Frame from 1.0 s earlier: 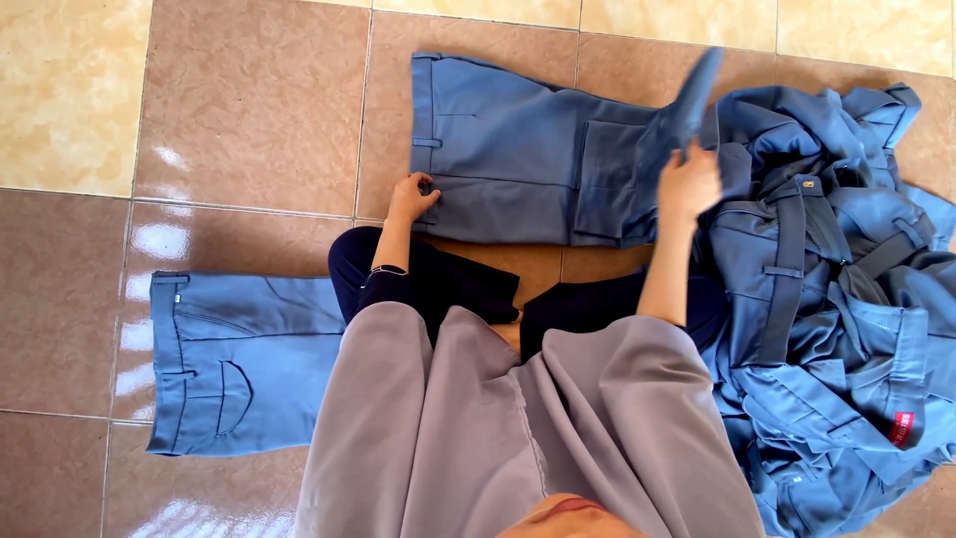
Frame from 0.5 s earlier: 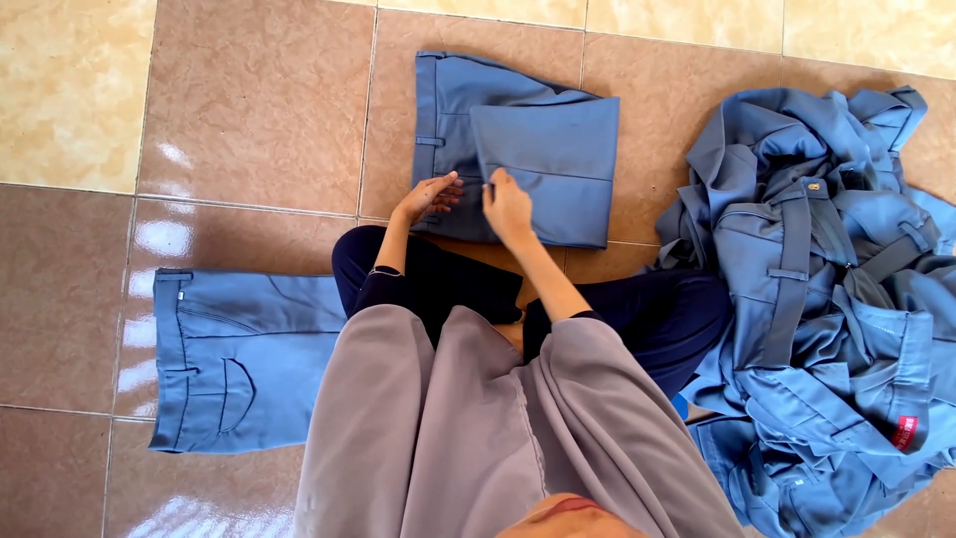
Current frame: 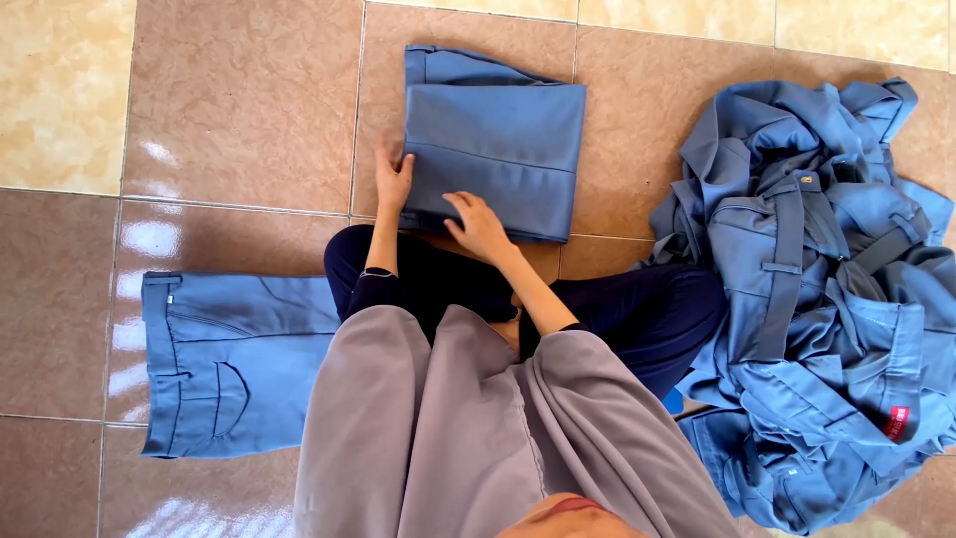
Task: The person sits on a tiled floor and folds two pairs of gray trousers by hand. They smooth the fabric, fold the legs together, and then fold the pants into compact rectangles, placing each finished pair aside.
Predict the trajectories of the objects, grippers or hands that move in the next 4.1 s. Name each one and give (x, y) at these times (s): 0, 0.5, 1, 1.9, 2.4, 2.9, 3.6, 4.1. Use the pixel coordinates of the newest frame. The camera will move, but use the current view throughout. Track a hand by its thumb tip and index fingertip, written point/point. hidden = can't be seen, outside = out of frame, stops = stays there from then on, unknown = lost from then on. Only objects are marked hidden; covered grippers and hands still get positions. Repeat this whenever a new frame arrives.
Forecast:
blue-gray trousers: (491, 149) (493, 146) (505, 156) (510, 158) (513, 161) (511, 159) (517, 166) (578, 128)
left hand: (414, 150)/(382, 126) (465, 214)/(455, 204) (445, 182)/(439, 172) (461, 186)/(440, 193) (456, 204)/(439, 199) (449, 184)/(435, 180) (509, 214)/(485, 188) (513, 181)/(518, 173)
right hand: (446, 221)/(441, 194) (542, 210)/(545, 181) (548, 212)/(552, 198) (543, 221)/(549, 213) (557, 215)/(559, 215) (569, 198)/(571, 199) (560, 209)/(583, 182) (496, 173)/(498, 123)

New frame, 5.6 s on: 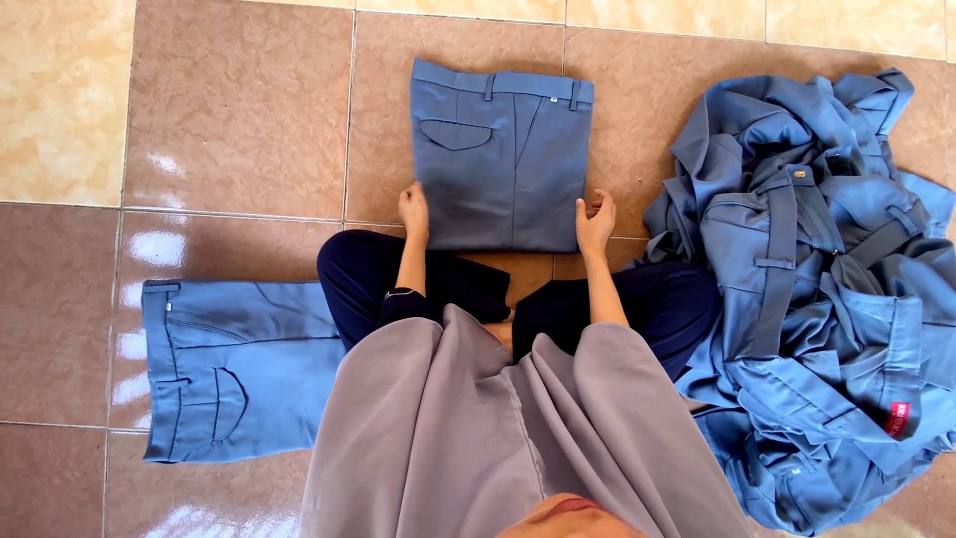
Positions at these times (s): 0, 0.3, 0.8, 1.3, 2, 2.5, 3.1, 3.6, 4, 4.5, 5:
blue-gray trousers: (500, 161) (498, 159) (500, 160) (502, 162) (508, 183) (478, 179) (210, 315) (243, 364) (241, 370) (213, 372) (213, 372)
left hand: (411, 188)/(419, 191) (423, 182)/(421, 187) (420, 189)/(416, 196) (435, 182)/(413, 181) (453, 175)/(448, 187) (388, 147)/(383, 158) (109, 439)/(115, 426) (296, 416)/(302, 421) (302, 424)/(302, 421) (232, 389)/(174, 429) (270, 349)/(223, 368)
right hand: (578, 200)/(595, 190) (574, 201)/(581, 201) (575, 205)/(586, 205) (555, 203)/(578, 191) (555, 203)/(570, 202) (550, 160)/(563, 150) (278, 208)/(275, 175) (296, 298)/(302, 282) (294, 281)/(297, 266) (260, 350)/(230, 333) (260, 342)/(228, 322)

